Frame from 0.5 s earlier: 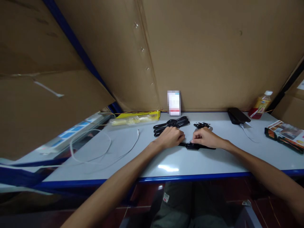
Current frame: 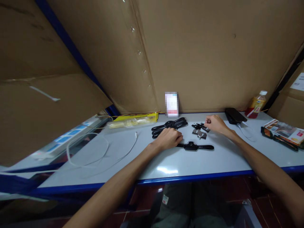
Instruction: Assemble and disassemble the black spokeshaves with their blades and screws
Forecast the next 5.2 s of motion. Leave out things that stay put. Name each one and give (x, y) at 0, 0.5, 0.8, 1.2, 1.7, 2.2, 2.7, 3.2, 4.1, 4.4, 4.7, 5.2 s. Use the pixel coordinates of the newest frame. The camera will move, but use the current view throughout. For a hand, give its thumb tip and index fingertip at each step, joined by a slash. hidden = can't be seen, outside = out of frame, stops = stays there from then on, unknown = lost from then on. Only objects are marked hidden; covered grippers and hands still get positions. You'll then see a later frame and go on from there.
small screw: (206, 123) (198, 133) (193, 132) (189, 141) (190, 141) (190, 141) hidden hidden (191, 141) stops
left hand: (181, 136)/(177, 142) (181, 137)/(176, 142) (185, 142)/(178, 146) (182, 150)/(182, 147) (183, 147)/(183, 146) stops
right hand: (206, 125)/(206, 126) (199, 137)/(200, 137) (194, 134)/(196, 135) (190, 143)/(191, 143) (189, 142)/(189, 144) (189, 141)/(191, 140) (190, 140)/(193, 140) (191, 137)/(193, 140) (191, 139)/(191, 141) (192, 139)/(195, 142) (192, 139)/(195, 142) (191, 140)/(190, 141)

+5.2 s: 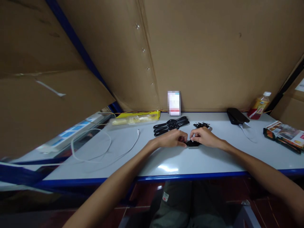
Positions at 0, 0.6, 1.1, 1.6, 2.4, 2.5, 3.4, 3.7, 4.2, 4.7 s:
right hand: (192, 139)/(191, 140) (193, 136)/(194, 138) (193, 138)/(192, 141) (191, 138)/(191, 140) (194, 134)/(196, 139) (194, 134)/(193, 137) (197, 138)/(189, 141) stops

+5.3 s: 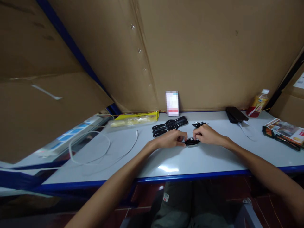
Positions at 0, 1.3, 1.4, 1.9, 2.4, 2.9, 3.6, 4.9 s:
right hand: (199, 136)/(194, 140) (200, 134)/(194, 138) (200, 134)/(194, 138) (198, 137)/(194, 142) (201, 141)/(195, 139) (199, 144)/(193, 141) stops

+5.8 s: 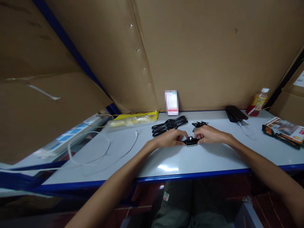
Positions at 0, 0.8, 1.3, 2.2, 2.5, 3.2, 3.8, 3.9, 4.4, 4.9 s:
right hand: (200, 142)/(197, 141) (200, 142)/(199, 142) (200, 142)/(195, 142) (200, 142)/(197, 142) (200, 142)/(196, 142) (195, 136)/(191, 135) (191, 139)/(190, 138) stops

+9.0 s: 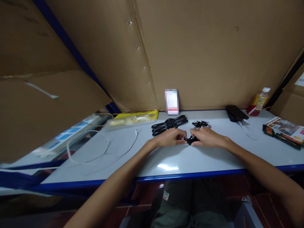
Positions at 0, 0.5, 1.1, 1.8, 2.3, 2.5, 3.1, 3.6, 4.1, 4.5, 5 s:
black spokeshave: (191, 140) (217, 134) (214, 135) (208, 136) (217, 120) (222, 122) (220, 123) stops
black spokeshave: (171, 127) (171, 127) (171, 127) (171, 127) (171, 127) (171, 127) (172, 126) (172, 126) (172, 127) (179, 133) (190, 141)
left hand: (186, 143)/(184, 142) (187, 138)/(184, 140) (187, 138)/(184, 140) (186, 138)/(184, 140) (187, 138)/(185, 140) (187, 138)/(185, 140) (172, 126)/(171, 123) (176, 128)/(172, 124) (175, 128)/(174, 125) (182, 135)/(181, 132) (192, 145)/(194, 138)
right hand: (194, 144)/(193, 138) (224, 135)/(218, 133) (219, 135)/(213, 135) (214, 139)/(207, 139) (214, 121)/(213, 120) (217, 120)/(220, 121) (216, 122)/(218, 122) (207, 119)/(207, 117) (200, 128)/(199, 125) (203, 126)/(202, 124) (209, 120)/(207, 119)

